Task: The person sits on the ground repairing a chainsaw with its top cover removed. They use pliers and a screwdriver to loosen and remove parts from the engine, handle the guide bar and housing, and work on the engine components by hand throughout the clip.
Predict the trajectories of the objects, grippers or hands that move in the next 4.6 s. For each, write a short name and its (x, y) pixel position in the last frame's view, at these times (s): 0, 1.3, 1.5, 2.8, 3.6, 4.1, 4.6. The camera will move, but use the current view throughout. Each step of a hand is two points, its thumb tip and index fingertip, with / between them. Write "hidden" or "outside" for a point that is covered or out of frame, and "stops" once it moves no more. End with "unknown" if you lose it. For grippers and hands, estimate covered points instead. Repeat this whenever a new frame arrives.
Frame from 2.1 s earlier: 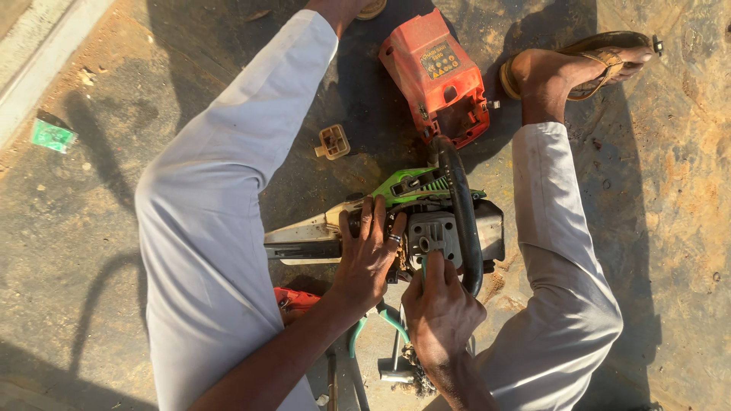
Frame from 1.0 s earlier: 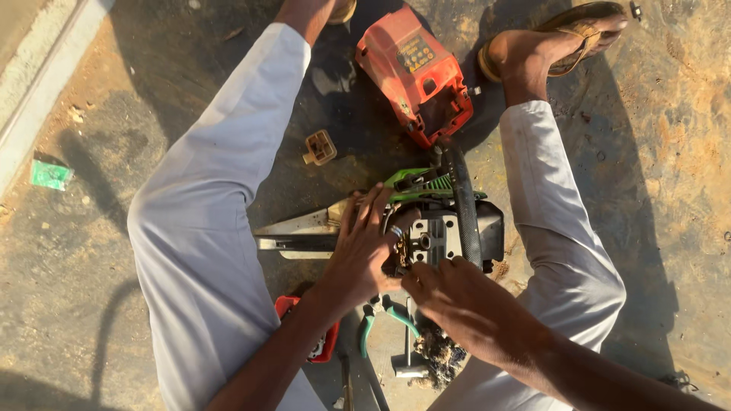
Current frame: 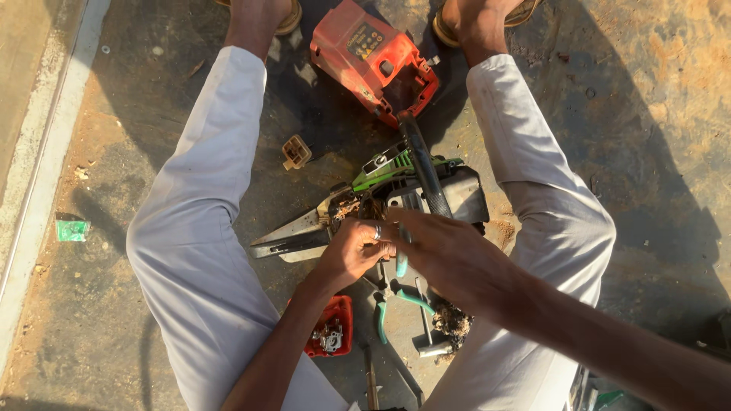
left hand: (391, 246)/(396, 246) (390, 247)/(392, 248) (375, 221)/(387, 231) (369, 244)/(374, 239) (360, 249)/(356, 245) (355, 253)/(351, 247) (360, 248)/(355, 248)
right hand: (414, 250)/(380, 224) (401, 273)/(408, 234) (393, 278)/(428, 258) (393, 254)/(406, 264) (387, 263)/(398, 270) (399, 261)/(412, 265) (399, 255)/(405, 256)

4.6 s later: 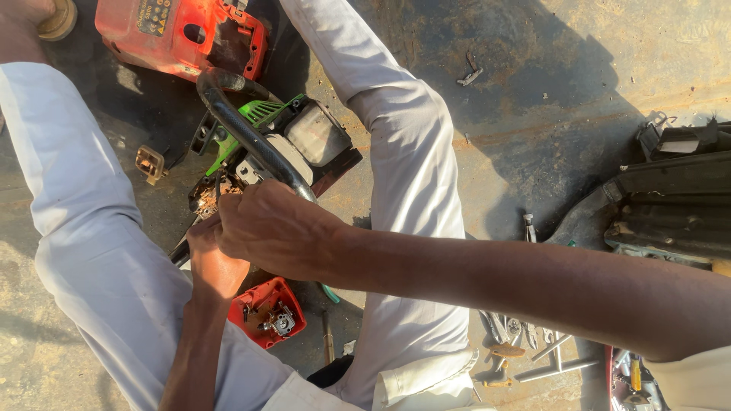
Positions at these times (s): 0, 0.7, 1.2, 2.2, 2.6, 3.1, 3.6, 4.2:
teal T-handle screwdriver: hidden hidden hidden (265, 195) (261, 193) (262, 184) (268, 197) (294, 206)
left hand: (248, 229)/(239, 231) (232, 210)/(248, 205) (271, 208)/(272, 207) (257, 189)/(260, 172) (266, 184)/(260, 177) (273, 180)/(253, 178) (261, 187)/(252, 180) (268, 197)/(264, 188)
right hand: (255, 219)/(259, 218) (229, 248)/(241, 213) (274, 225)/(256, 213) (272, 171)/(287, 169) (281, 201)/(272, 194) (281, 198)/(286, 179) (246, 197)/(289, 174) (280, 188)/(238, 180)

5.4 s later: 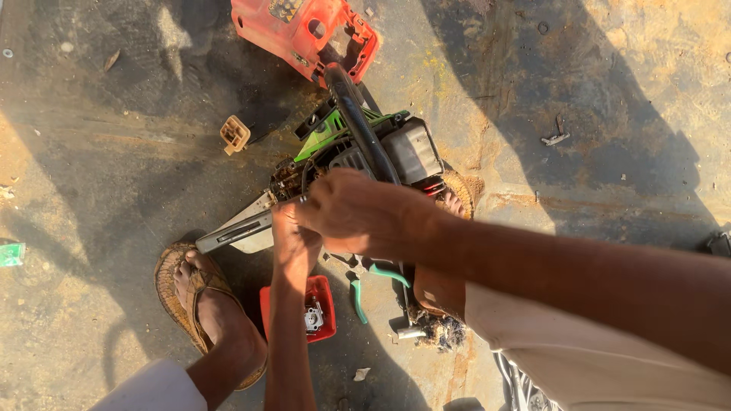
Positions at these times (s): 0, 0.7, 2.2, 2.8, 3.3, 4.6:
left hand: (332, 214)/(329, 212) (320, 200)/(330, 201) (303, 201)/(316, 201) (319, 207)/(328, 211) (301, 206)/(310, 211) (308, 209)/(315, 208)
right hand: (357, 233)/(361, 217) (342, 215)/(315, 187) (345, 220)/(348, 209) (369, 226)/(356, 211) (338, 237)/(346, 230) (328, 207)/(335, 178)

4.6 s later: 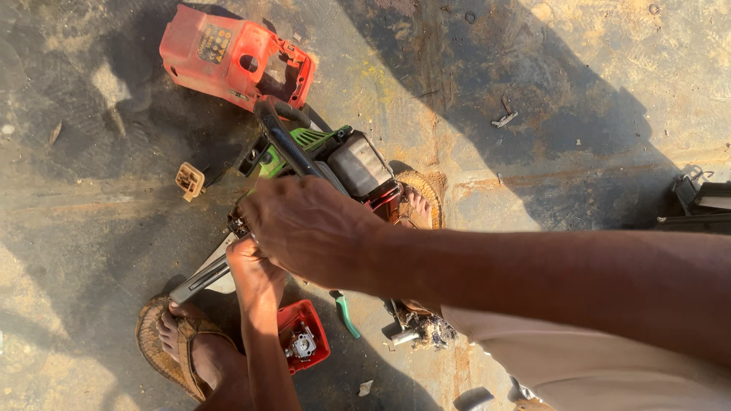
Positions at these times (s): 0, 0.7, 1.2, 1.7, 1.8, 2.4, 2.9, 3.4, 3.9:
left hand: (274, 237)/(281, 235) (288, 241)/(287, 231) (282, 239)/(286, 226) (280, 239)/(281, 240) (279, 236)/(280, 233) (236, 248)/(243, 246) (250, 235)/(256, 241) (264, 239)/(275, 230) (272, 229)/(282, 234)
right hand: (280, 235)/(283, 205) (298, 279)/(326, 244) (288, 256)/(340, 243) (293, 239)/(302, 243) (306, 258)/(309, 256) (290, 237)/(279, 230) (284, 272)/(295, 244) (285, 240)/(295, 224) (284, 258)/(281, 224)

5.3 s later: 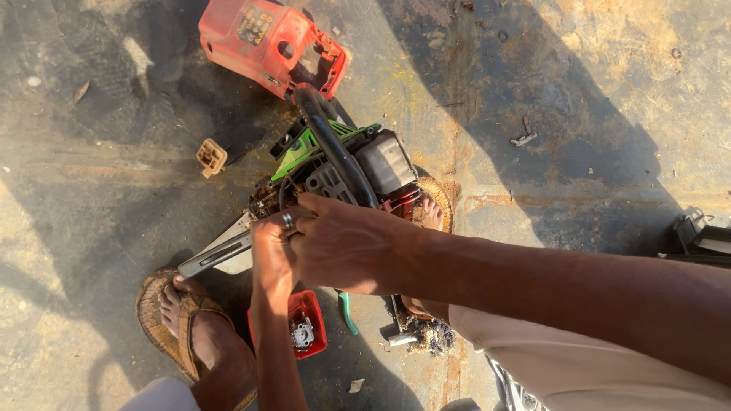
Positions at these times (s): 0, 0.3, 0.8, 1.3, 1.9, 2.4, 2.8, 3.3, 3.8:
teal T-handle screwdriver: hidden (306, 211) (322, 208) (317, 202) (312, 195) (310, 205) (308, 213) (305, 224) (295, 226)
left hand: (304, 230)/(315, 226) (294, 215)/(310, 216) (302, 216)/(319, 217) (318, 236)/(323, 228) (313, 237)/(321, 228) (321, 227)/(320, 215) (318, 229)/(318, 222) (324, 229)/(326, 218) (301, 227)/(310, 228)
right hand: (341, 263)/(349, 254) (317, 225)/(338, 223) (360, 273)/(335, 251) (338, 264)/(348, 249) (325, 253)/(316, 260) (321, 247)/(325, 251) (329, 243)/(341, 250) (341, 229)/(311, 212) (342, 242)/(322, 230)

